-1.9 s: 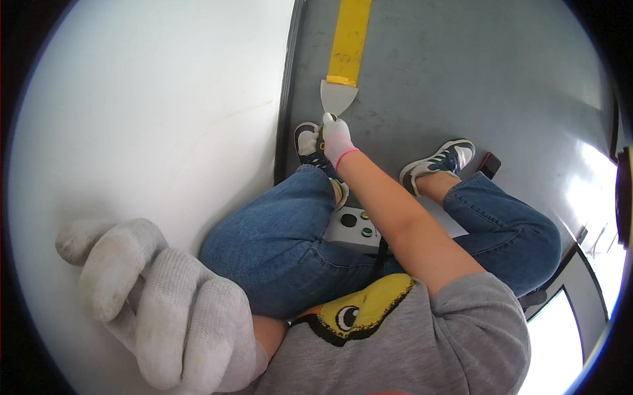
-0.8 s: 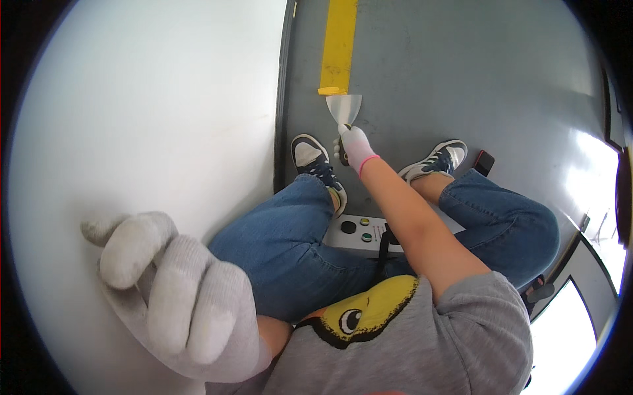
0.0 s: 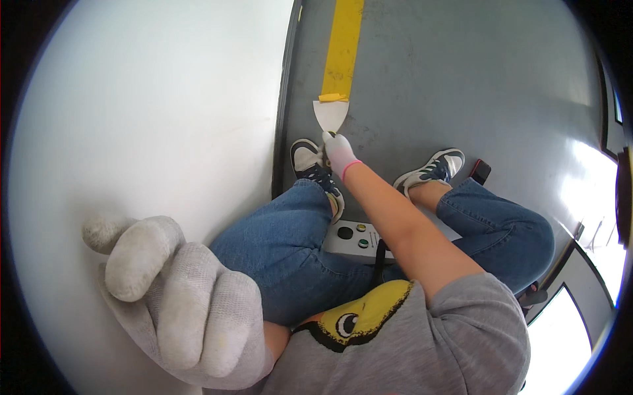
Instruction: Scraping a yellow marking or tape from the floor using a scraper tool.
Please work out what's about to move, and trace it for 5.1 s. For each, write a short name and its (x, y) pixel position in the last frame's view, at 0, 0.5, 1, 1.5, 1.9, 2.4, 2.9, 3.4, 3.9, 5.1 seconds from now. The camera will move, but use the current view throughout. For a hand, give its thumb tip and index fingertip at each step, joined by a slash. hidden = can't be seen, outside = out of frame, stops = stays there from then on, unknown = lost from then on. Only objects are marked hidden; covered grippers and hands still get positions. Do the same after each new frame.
metal scraper with black and yellow handle: (330, 124) (340, 125) (343, 124) (337, 141) (327, 113) (349, 150) (348, 134) (332, 125) (327, 124) (350, 122)
left hand: (91, 274)/(102, 219) (88, 294)/(89, 196) (92, 317)/(94, 223) (94, 294)/(109, 222) (89, 298)/(98, 217) (98, 300)/(99, 267) (96, 307)/(110, 308) (96, 289)/(101, 240) (98, 278)/(118, 202) (110, 273)/(125, 187)
right hand: (320, 134)/(320, 143) (331, 136)/(329, 138) (339, 137)/(339, 144) (333, 151)/(333, 160) (318, 120)/(309, 130) (345, 162)/(347, 167) (344, 146)/(346, 152) (327, 131)/(327, 140) (326, 132)/(324, 140) (343, 137)/(345, 142)

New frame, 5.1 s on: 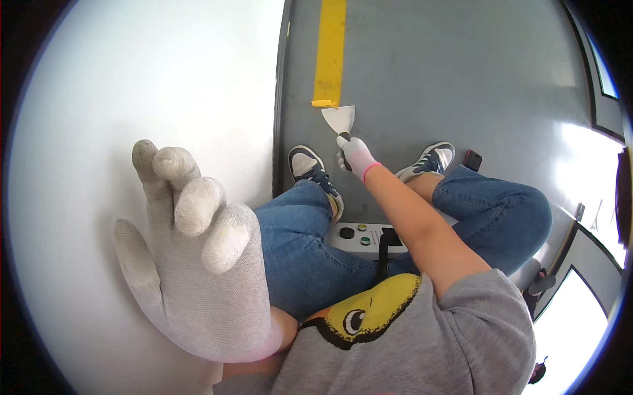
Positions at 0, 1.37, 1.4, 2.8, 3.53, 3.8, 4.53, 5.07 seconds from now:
metal scraper with black and yellow handle: (342, 127) (333, 129) (327, 130) (331, 142) (340, 131) (344, 154) (334, 127) (333, 138)
left hand: (111, 229)/(142, 139) (122, 196)/(169, 110) (118, 204)/(159, 116) (122, 217)/(150, 128) unknown
right hand: (336, 141)/(339, 147) (324, 141)/(323, 150) (319, 141)/(318, 150) (328, 156)/(331, 163) (334, 144)/(336, 149) (344, 170)/(345, 174) (330, 142)/(333, 149) (330, 152)/(332, 159)

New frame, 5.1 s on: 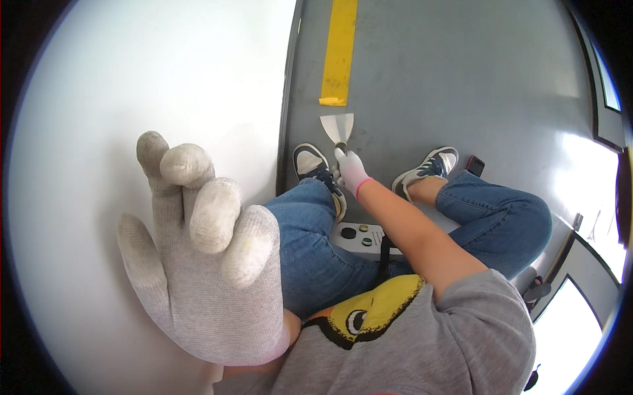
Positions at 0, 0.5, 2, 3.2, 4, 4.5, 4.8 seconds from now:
metal scraper with black and yellow handle: (339, 137) (347, 92) (329, 123) (345, 132) (335, 142) (336, 104) (351, 139)
right hand: (336, 150)/(337, 158) (339, 100)/(335, 105) (325, 131)/(323, 140) (344, 141)/(342, 150) (332, 149)/(329, 158) (335, 107)/(332, 115) (353, 148)/(350, 158)

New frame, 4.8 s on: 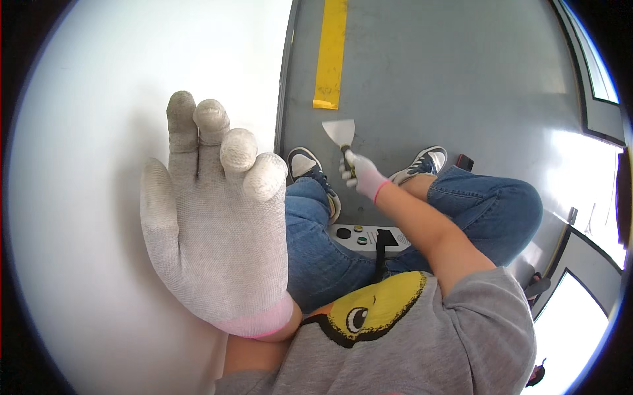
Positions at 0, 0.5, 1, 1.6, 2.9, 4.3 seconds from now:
metal scraper with black and yellow handle: (343, 142) (331, 124) (324, 149) (322, 137) (341, 138) (335, 148)
left hand: (146, 167)/(198, 89) (148, 153)/(205, 77) (146, 167)/(193, 89) (139, 165)/(189, 85) (146, 159)/(202, 81) (155, 156)/(214, 81)
right hand: (345, 151)/(343, 160) (330, 133)/(329, 142) (322, 155)/(319, 164) (312, 148)/(309, 158) (339, 147)/(337, 155) (335, 154)/(334, 160)

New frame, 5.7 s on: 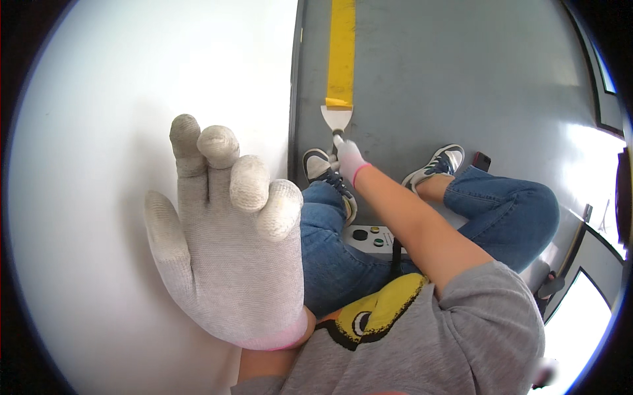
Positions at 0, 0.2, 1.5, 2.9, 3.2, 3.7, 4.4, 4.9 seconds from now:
metal scraper with black and yellow handle: (337, 126) (331, 122) (344, 142) (335, 107) (354, 152) (348, 120) (333, 120) (343, 150)
left hand: (154, 205)/(197, 119) (157, 209)/(190, 126) (146, 200)/(190, 120) (152, 200)/(200, 114) (141, 183)/(210, 103) (145, 198)/(195, 117) (135, 199)/(179, 114) (152, 198)/(182, 123)
right hand: (332, 139)/(331, 147) (326, 128)/(323, 137) (341, 151)/(341, 159) (335, 112)/(328, 123) (354, 159)/(354, 169) (349, 128)/(347, 138) (330, 125)/(327, 135) (341, 166)/(342, 168)

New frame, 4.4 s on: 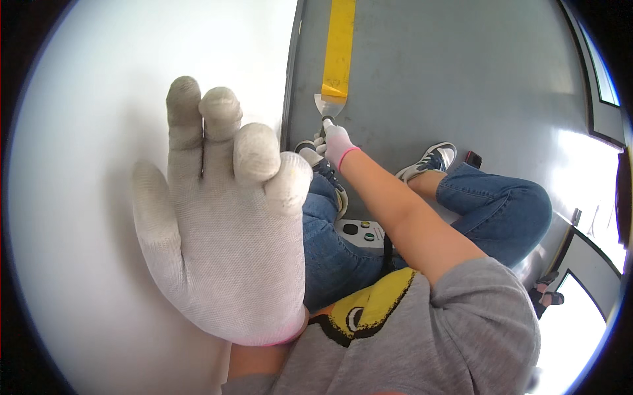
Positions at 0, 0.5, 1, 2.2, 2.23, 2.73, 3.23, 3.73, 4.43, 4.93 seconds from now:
metal scraper with black and yellow handle: (328, 114) (338, 143) (339, 114) (345, 142) (344, 143) (329, 115) (343, 143) (327, 113) (333, 138) (339, 103)
left hand: (139, 166)/(205, 72) (155, 171)/(201, 87) (141, 164)/(212, 70) (133, 159)/(200, 64) (135, 160)/(200, 65) (133, 163)/(190, 71) (122, 188)/(162, 98) (113, 189)/(146, 100) (102, 218)/(109, 131) (92, 200)/(97, 92)
right hand: (325, 118)/(322, 128) (335, 159)/(336, 161) (336, 125)/(337, 128) (347, 157)/(349, 167) (346, 158)/(349, 168) (326, 126)/(326, 138) (347, 150)/(346, 164) (323, 120)/(322, 134) (329, 154)/(330, 166) (335, 120)/(337, 124)

